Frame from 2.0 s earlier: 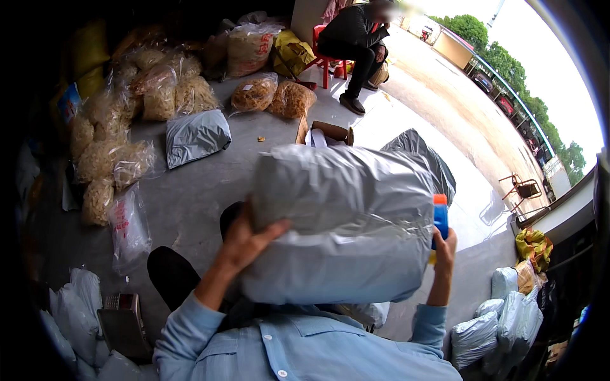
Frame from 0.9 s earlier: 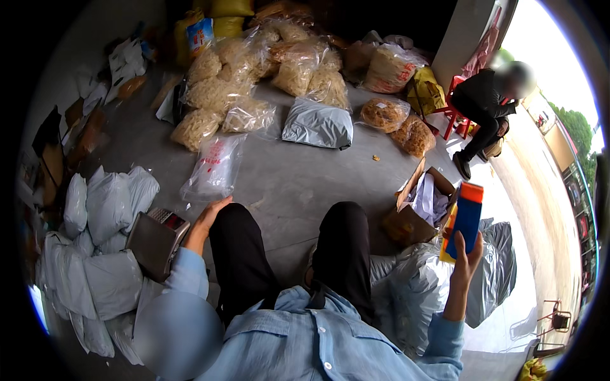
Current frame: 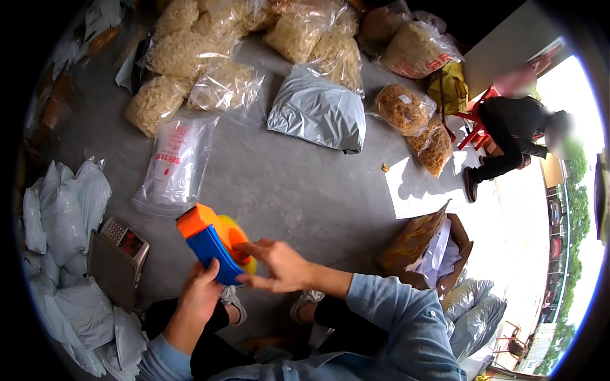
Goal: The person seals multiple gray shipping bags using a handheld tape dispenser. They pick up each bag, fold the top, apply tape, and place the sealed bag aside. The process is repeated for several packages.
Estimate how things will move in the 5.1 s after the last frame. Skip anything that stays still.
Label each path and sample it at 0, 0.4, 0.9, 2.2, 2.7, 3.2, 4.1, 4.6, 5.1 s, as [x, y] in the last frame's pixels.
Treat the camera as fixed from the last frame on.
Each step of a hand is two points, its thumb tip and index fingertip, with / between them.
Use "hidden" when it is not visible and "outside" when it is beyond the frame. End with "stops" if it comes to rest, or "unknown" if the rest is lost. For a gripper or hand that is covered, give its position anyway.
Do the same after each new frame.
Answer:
blue and orange tape dispenser: [216, 245] [202, 218] [209, 209] [129, 302] [153, 359] [184, 366] [180, 379] outside outside
gray shipping bag: [318, 111] [318, 111] [318, 111] [312, 251] [287, 280] [248, 296] [237, 305] [270, 311] [267, 314]
left hand: [213, 259]/[219, 247] [194, 223]/[200, 223] [197, 218]/[201, 218] [116, 328]/[121, 295] [143, 379]/[144, 353] outside/[182, 358] outside/[171, 369] outside/[189, 374] outside
right hand: [248, 269]/[246, 239] [355, 156]/[367, 151] [347, 152]/[349, 155] [377, 185]/[367, 197] [337, 216]/[341, 226] [268, 336]/[274, 332] [242, 312]/[231, 313] [243, 345]/[234, 340] [252, 369]/[255, 363]

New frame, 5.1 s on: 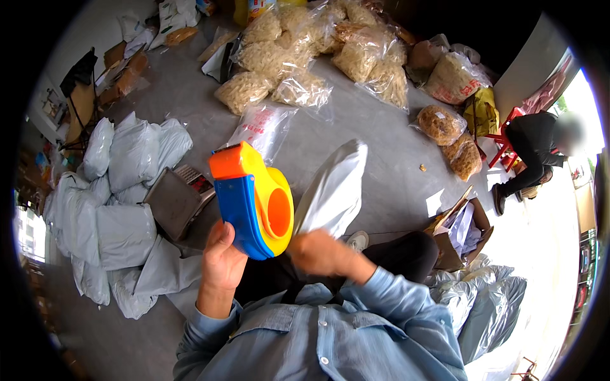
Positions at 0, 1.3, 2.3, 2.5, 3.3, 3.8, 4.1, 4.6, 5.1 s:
blue and orange tape dispenser: [253, 201] [330, 251] [340, 257] [342, 255] [353, 280] [362, 211] [346, 234] [385, 232] [483, 251]
gray shipping bag: [330, 198] [314, 211] [312, 234] [312, 235] [330, 223] [334, 196] [338, 186] [341, 212] [370, 269]
left hand: [225, 222]/[243, 202] [330, 205]/[333, 211] [307, 195]/[308, 194] [300, 185]/[296, 181] [311, 259]/[329, 225] [334, 211]/[330, 188] [324, 183]/[326, 178] [342, 175]/[359, 169] [353, 142]/[392, 112]
right hand: [298, 258]/[302, 255] [326, 282]/[335, 253] [353, 267]/[346, 277] [354, 265]/[347, 272] [373, 260]/[357, 267] [364, 192]/[366, 206] [347, 237]/[345, 239] [405, 235]/[400, 231] [544, 252]/[516, 221]

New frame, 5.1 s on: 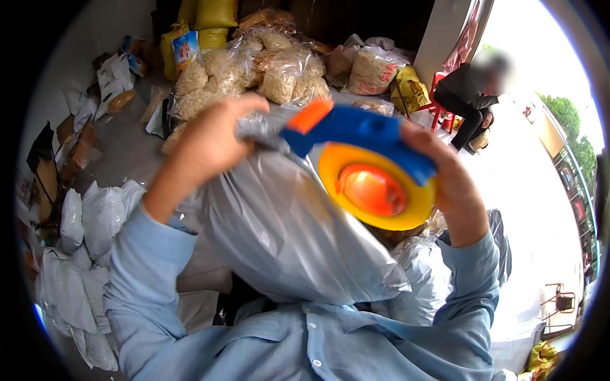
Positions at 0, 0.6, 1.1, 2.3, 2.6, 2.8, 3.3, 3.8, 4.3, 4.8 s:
blue and orange tape dispenser: [364, 162] [433, 251] [381, 296] [327, 257] [359, 249] [460, 199] [346, 168] [409, 227] [422, 244] [393, 249]
gray shipping bag: [291, 224] [302, 231] [279, 225] [205, 240] [198, 222] [238, 173] [276, 237] [265, 233] [258, 228] [256, 229]
left hand: [240, 133]/[259, 104] [245, 169]/[268, 155] [250, 183]/[266, 164] [156, 188]/[160, 172] [110, 170]/[109, 148] [100, 147]/[111, 122] [246, 213]/[223, 134] [223, 220]/[255, 181] [289, 261]/[293, 233] [321, 274]/[322, 245]
right hand: [419, 129]/[390, 129] [464, 235]/[447, 229] [410, 284]/[399, 280] [359, 248]/[337, 245] [397, 252]/[376, 233] [485, 203]/[466, 175] [399, 140]/[369, 128] [435, 211]/[418, 207] [448, 238]/[428, 221] [382, 255]/[401, 237]

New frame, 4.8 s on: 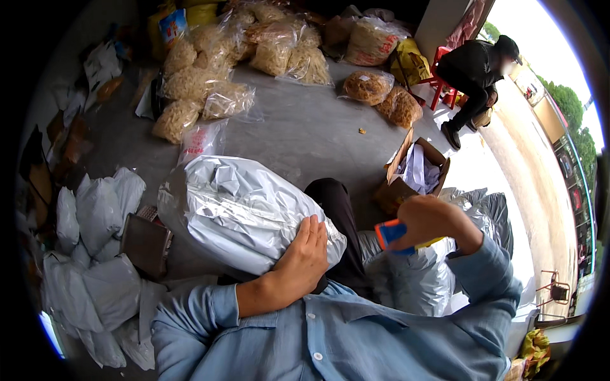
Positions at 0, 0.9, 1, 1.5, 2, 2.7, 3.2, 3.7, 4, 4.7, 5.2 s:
blue and orange tape dispenser: [400, 236] [325, 172] [343, 188] [359, 245] [353, 288] [269, 218] [400, 192] [277, 211] [247, 214] [223, 225] [405, 201]
gray shipping bag: [253, 215] [257, 197] [268, 207] [230, 246] [230, 246] [234, 225] [260, 223] [219, 215] [210, 216] [278, 228] [277, 219]
left hand: [324, 262]/[324, 231] [230, 180]/[231, 163] [238, 157]/[239, 138] [223, 260]/[248, 253] [194, 254]/[193, 266] [173, 225]/[170, 205] [200, 218]/[192, 201] [196, 209]/[192, 197] [189, 212]/[187, 201] [203, 291]/[181, 219] [219, 256]/[202, 217]
right hand: [390, 244]/[409, 223] [313, 215]/[333, 188] [341, 229]/[360, 197] [425, 264]/[393, 206] [417, 313]/[386, 256] [274, 223]/[286, 210] [416, 185]/[408, 172] [299, 199]/[299, 191] [264, 209]/[267, 201] [193, 219]/[224, 214] [408, 208]/[414, 192]

